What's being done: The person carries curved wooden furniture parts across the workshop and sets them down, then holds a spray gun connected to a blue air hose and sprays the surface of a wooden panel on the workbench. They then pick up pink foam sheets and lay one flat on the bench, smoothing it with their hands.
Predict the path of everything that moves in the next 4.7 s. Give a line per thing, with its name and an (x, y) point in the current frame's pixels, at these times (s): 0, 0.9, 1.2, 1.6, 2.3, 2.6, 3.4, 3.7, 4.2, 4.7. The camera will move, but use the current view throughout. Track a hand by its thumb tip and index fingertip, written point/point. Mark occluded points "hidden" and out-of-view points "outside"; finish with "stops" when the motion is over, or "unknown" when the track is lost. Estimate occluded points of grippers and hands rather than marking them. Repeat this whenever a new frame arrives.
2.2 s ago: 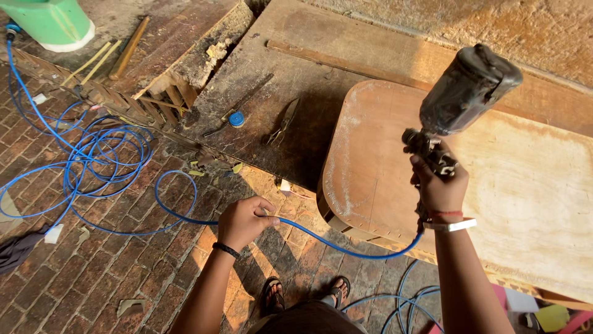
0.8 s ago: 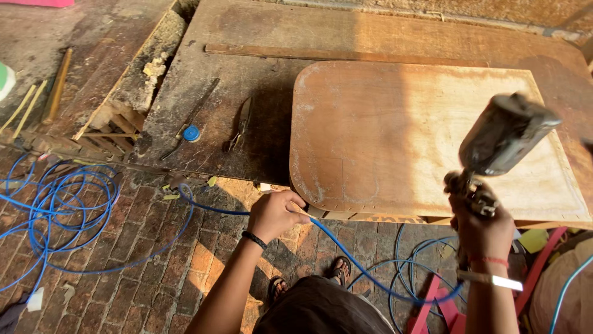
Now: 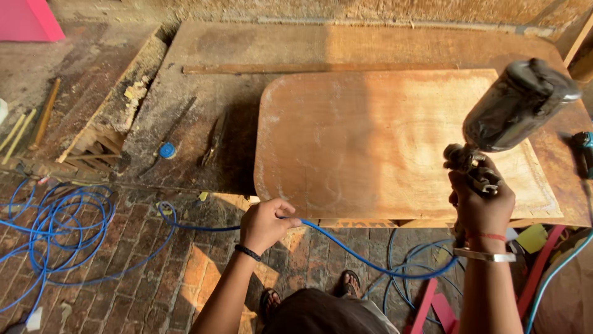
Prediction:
spray gun with metal cup: (496, 135) (555, 119) (539, 191) (560, 139) outside outside outside outside (447, 105) (378, 157)
blue air hose: (317, 228) (357, 225) (398, 252) (376, 234) (397, 252) (385, 237) (405, 256) (386, 234) (307, 236) (288, 268)
left hand: (300, 223)/(291, 213) (340, 223)/(329, 216) (385, 242)/(374, 233) (359, 227)/(349, 221) (384, 246)/(374, 239) (367, 236)/(357, 229) (391, 250)/(381, 240) (369, 233)/(359, 225) (292, 239)/(280, 234) (275, 264)/(265, 249)
right hand: (451, 173)/(461, 155) (504, 158)/(510, 146) (513, 229)/(516, 225) (516, 179)/(522, 169) (546, 226)/(553, 220) (552, 173)/(567, 163) (580, 247)/outside (570, 179)/(591, 164) (423, 142)/(427, 125) (376, 200)/(373, 181)

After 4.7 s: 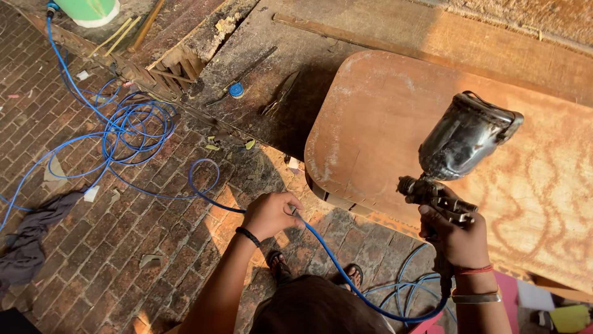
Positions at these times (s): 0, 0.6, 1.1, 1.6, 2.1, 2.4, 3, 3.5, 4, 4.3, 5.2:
spray gun with metal cup: (449, 160) (474, 250) outside outside outside outside (340, 65) (212, 1) outside outside (184, 29)
blue air hose: (313, 232) (311, 246) (334, 228) (370, 238) (404, 263) (375, 239) (247, 172) (170, 152) (145, 96) (148, 114) (214, 182)
left hand: (304, 223)/(298, 207) (302, 233)/(304, 213) (326, 217)/(326, 200) (358, 226)/(358, 207) (392, 250)/(390, 230) (366, 230)/(361, 212) (233, 167)/(232, 154) (157, 143)/(154, 133) (118, 100)/(119, 99) (124, 80)/(126, 80) (154, 130)/(161, 131)
right hand: (427, 202)/(432, 183) (453, 271)/(470, 260) (512, 261)/(533, 247) outside outside outside (404, 139)/(412, 132) (293, 69)/(304, 58) (227, 38)/(241, 35) (232, 56)/(249, 51) (219, 222)/(227, 233)

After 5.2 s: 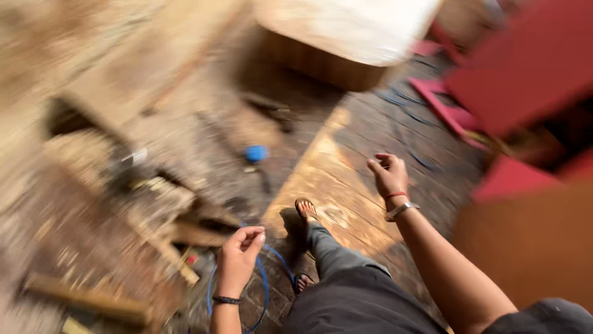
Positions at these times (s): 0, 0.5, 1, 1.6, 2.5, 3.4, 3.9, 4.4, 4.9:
left hand: (262, 236)/(262, 231) (432, 274)/(430, 267) outside outside outside outside outside outside outside
right hand: (368, 163)/(375, 158) (557, 326)/(558, 328) outside outside outside outside outside outside outside

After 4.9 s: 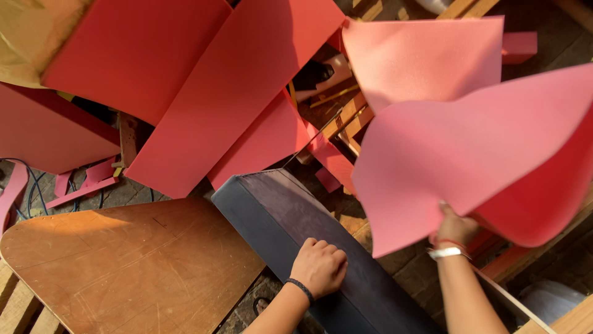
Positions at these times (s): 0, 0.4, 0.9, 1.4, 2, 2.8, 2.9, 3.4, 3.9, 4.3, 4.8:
large pink foam sheet: (473, 158) outside hidden outside outside outside outside outside outside outside outside
left hand: (343, 263)/(335, 263) (356, 253)/(352, 228) (48, 240)/(32, 197) outside outside outside outside outside outside outside outside
right hand: (445, 198)/(447, 212) outside unknown

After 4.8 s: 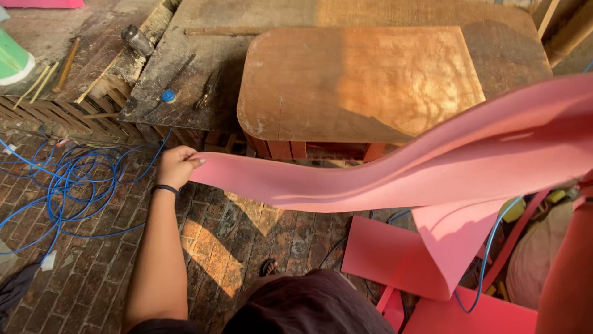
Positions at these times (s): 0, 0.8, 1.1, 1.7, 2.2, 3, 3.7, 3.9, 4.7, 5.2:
large pink foam sheet: (417, 176) (368, 98) (362, 85) (359, 102) (359, 98) (358, 104) (354, 105) (353, 103) (345, 100) (341, 98)
left hand: (201, 161)/(197, 157) (207, 70)/(193, 61) (219, 35)/(206, 24) (241, 58)/(228, 51) (234, 58)/(222, 47) (238, 66)/(238, 63) (236, 64)/(234, 59) (235, 65)/(232, 59) (246, 69)/(244, 66) (267, 58)/(265, 52)
right hand: (557, 164)/(575, 146) (522, 75)/(556, 46) (500, 59)/(536, 27) (454, 67)/(476, 40) (475, 61)/(490, 48) (459, 65)/(481, 41) (432, 59)/(453, 45) (415, 47)/(432, 38) (343, 47)/(346, 44) (335, 56)/(355, 44)

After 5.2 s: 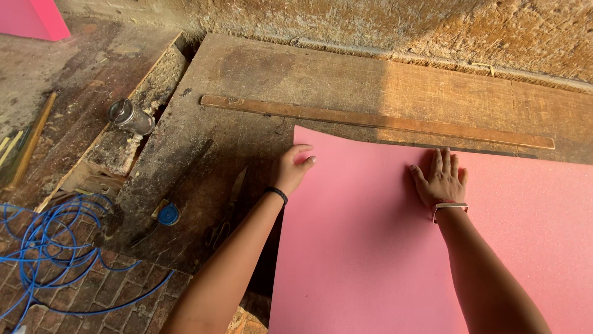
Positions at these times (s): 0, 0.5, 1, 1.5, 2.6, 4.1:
large pink foam sheet: (422, 241) (423, 247) (481, 297) (477, 286) (433, 252) (420, 326)
left hand: (315, 159)/(311, 148) (328, 146)/(318, 156) (404, 179)/(381, 189) (369, 170)/(351, 181) (319, 195)/(318, 202) outside/(377, 321)
right hand: (413, 166)/(440, 148) (422, 176)/(450, 164) (331, 313)/(377, 294) outside/(360, 324) (442, 202)/(474, 195) outside

